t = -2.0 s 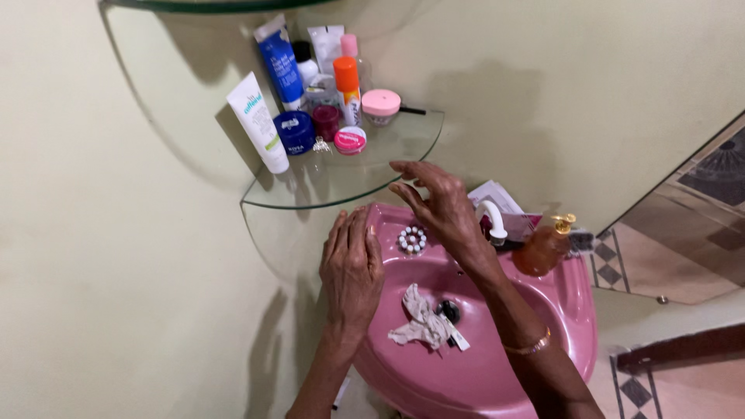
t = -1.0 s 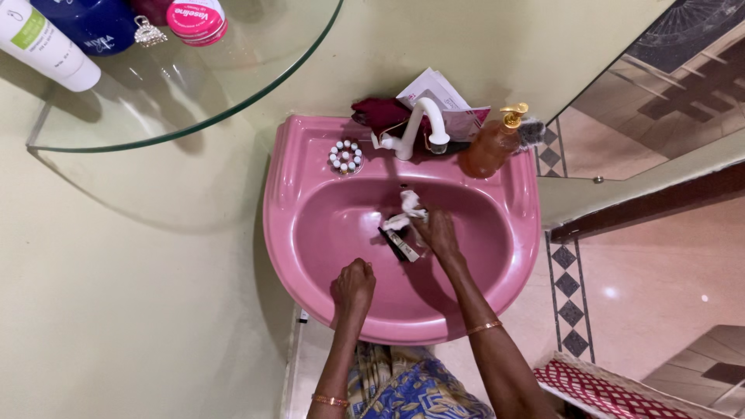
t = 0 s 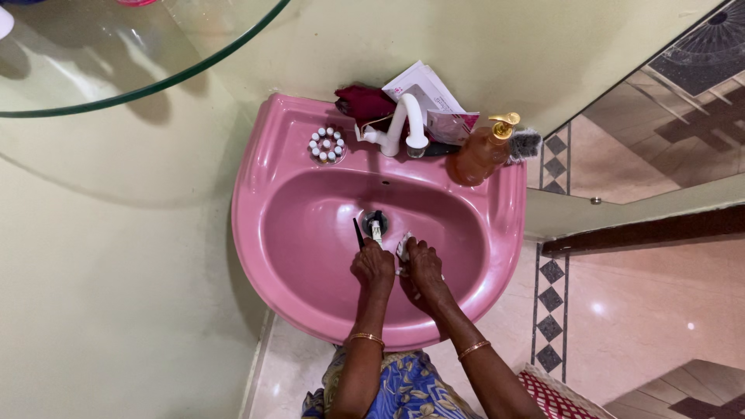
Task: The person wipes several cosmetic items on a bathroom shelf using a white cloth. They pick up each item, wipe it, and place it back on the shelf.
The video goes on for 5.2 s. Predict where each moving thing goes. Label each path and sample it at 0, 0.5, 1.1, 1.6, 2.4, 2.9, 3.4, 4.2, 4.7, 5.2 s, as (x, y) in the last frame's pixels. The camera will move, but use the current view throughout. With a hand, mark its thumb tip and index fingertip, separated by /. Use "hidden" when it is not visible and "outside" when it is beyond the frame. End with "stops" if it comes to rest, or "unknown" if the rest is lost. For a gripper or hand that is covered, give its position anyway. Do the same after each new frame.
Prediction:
white cloth: (404, 253) (401, 243) (211, 163) outside (15, 103) outside outside outside hidden hidden
small white tube with green print: (376, 233) (366, 229) (277, 170) (181, 100) (227, 18) (187, 7) outside (78, 36) outside (107, 101)
slim black hair clip: (359, 234) (354, 224) (318, 283) stops
left hand: (381, 254)/(373, 249) (368, 242)/(372, 242) (269, 214)/(275, 193) (179, 157)/(176, 140) unknown
right hand: (405, 258)/(410, 242) (399, 226)/(397, 213) (274, 129)/(265, 121) (184, 90)/(181, 45) (213, 53)/(221, 23) (172, 32)/(186, 6) (171, 26)/outside outside outside outside

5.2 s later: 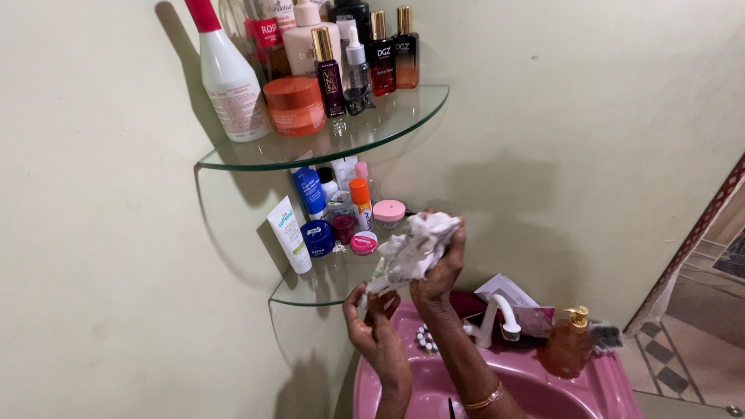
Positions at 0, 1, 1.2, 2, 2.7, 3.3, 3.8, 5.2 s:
white cloth: (417, 247) (416, 243) (417, 248) (405, 249) (377, 252) (380, 238) (390, 252) (392, 226)
small white tube with green print: (380, 279) (393, 244) (396, 240) (389, 237) (365, 255) (357, 216) (359, 220) (370, 234)
left hand: (372, 298)/(359, 282) (395, 284)/(385, 270) (393, 282)/(383, 264) (382, 280)/(375, 263) (351, 232)/(349, 224) (357, 223)/(350, 226) (351, 199)/(341, 211) (371, 238)/(375, 237)
right hand: (464, 226)/(438, 212) (398, 242)/(398, 239) (397, 248)/(394, 246) (385, 248)/(381, 241) (377, 256)/(367, 239) (376, 241)/(376, 218) (385, 259)/(381, 233) (393, 235)/(385, 214)

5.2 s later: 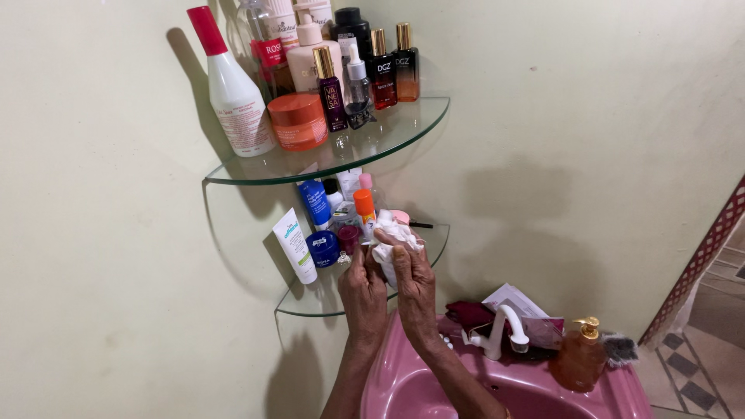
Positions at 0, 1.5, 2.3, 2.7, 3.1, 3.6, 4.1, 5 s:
white cloth: (395, 240) (377, 273) (383, 275) (389, 285) (412, 261) (406, 256) (381, 272) (387, 283)
small white tube with green print: (374, 248) (357, 250) (359, 246) (366, 244) (370, 255) (377, 282) (371, 281) (370, 261)
left hand: (375, 252)/(379, 251) (352, 224)/(365, 226) (375, 227)/(350, 244) (367, 232)/(364, 230) (371, 258)/(367, 242) (382, 282)/(374, 261) (352, 271)/(376, 274) (361, 259)/(382, 254)
right hand: (396, 248)/(388, 228) (367, 278)/(366, 265) (372, 282)/(374, 251) (380, 286)/(378, 267) (417, 251)/(415, 235) (416, 243)/(411, 236) (378, 271)/(382, 255) (375, 303)/(367, 293)

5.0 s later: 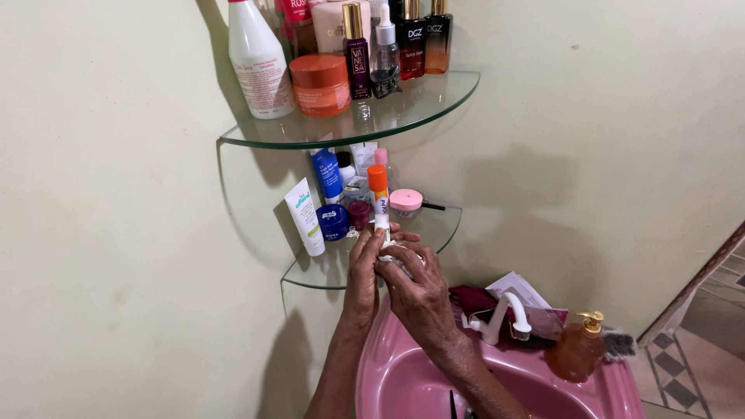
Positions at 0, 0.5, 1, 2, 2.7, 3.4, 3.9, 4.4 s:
white cloth: (399, 256) (409, 251) (411, 267) (381, 233) (388, 234) (382, 251) (389, 254) (447, 245)
small white tube with green print: (383, 233) (386, 233) (381, 226) (371, 247) (373, 239) (372, 222) (380, 223) (389, 230)
left hand: (374, 230)/(395, 226) (372, 223)/(394, 214) (389, 223)/(382, 229) (360, 225)/(370, 213) (356, 224)/(375, 211) (343, 225)/(387, 206) (362, 219)/(393, 202) (394, 228)/(393, 213)
right hand: (385, 275)/(379, 264) (415, 243)/(411, 228) (389, 266)/(399, 248) (381, 261)/(390, 210) (380, 247)/(389, 212) (371, 265)/(380, 231) (380, 270)/(390, 236) (444, 246)/(448, 226)

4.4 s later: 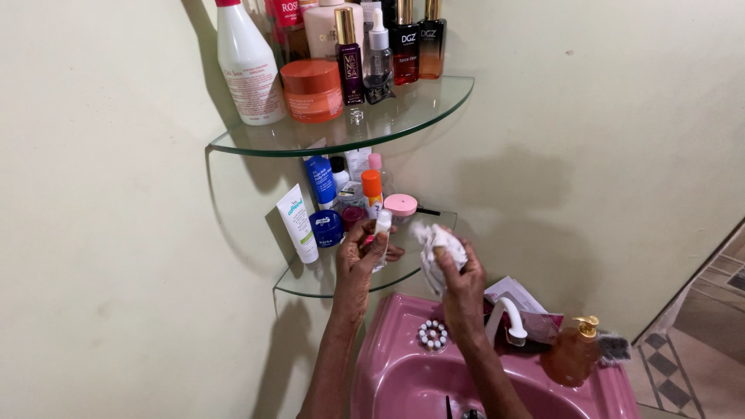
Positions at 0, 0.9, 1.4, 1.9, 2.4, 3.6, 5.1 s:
white cloth: (439, 251) (417, 246) (404, 238) (409, 256) (412, 239) (411, 239) (422, 225)
small white tube with green print: (381, 237) (363, 230) (378, 220) (388, 218) (356, 231) (391, 242) (384, 247)
left hand: (386, 235)/(385, 219) (355, 224)/(355, 217) (385, 222)/(382, 215) (387, 218)/(391, 209) (392, 240)/(380, 224) (388, 233)/(387, 227) (378, 262)/(372, 242)
right hand: (436, 252)/(439, 233) (423, 232)/(422, 220) (382, 245)/(381, 224) (397, 245)/(389, 234) (443, 218)/(417, 215) (426, 236)/(412, 223) (436, 231)/(428, 218)

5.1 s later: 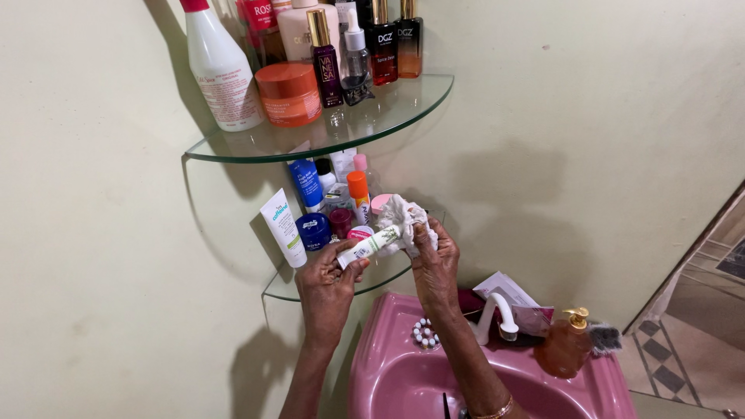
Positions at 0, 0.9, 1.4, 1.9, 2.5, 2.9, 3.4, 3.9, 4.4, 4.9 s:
white cloth: (406, 222) (402, 234) (392, 243) (377, 242) (381, 252) (379, 252) (385, 241) (395, 239) (404, 232) (397, 218)
small white tube with green print: (369, 246) (389, 228) (373, 241) (357, 222) (362, 223) (358, 216) (365, 219) (366, 214) (361, 216) (357, 236)
left hand: (363, 261)/(356, 241) (376, 248)/(372, 238) (373, 215)/(372, 210) (363, 211)/(353, 210) (373, 205)/(353, 213) (367, 211)/(358, 215) (365, 219)/(353, 203) (376, 223)/(373, 212) (367, 226)/(364, 216) (364, 242)/(358, 221)
right hand: (420, 228)/(413, 215) (389, 237)/(390, 221) (375, 249)/(374, 229) (382, 241)/(382, 210) (369, 259)/(375, 239) (371, 261)/(381, 237) (390, 237)/(385, 212) (387, 240)/(394, 221) (413, 235)/(418, 217) (391, 218)/(393, 206)

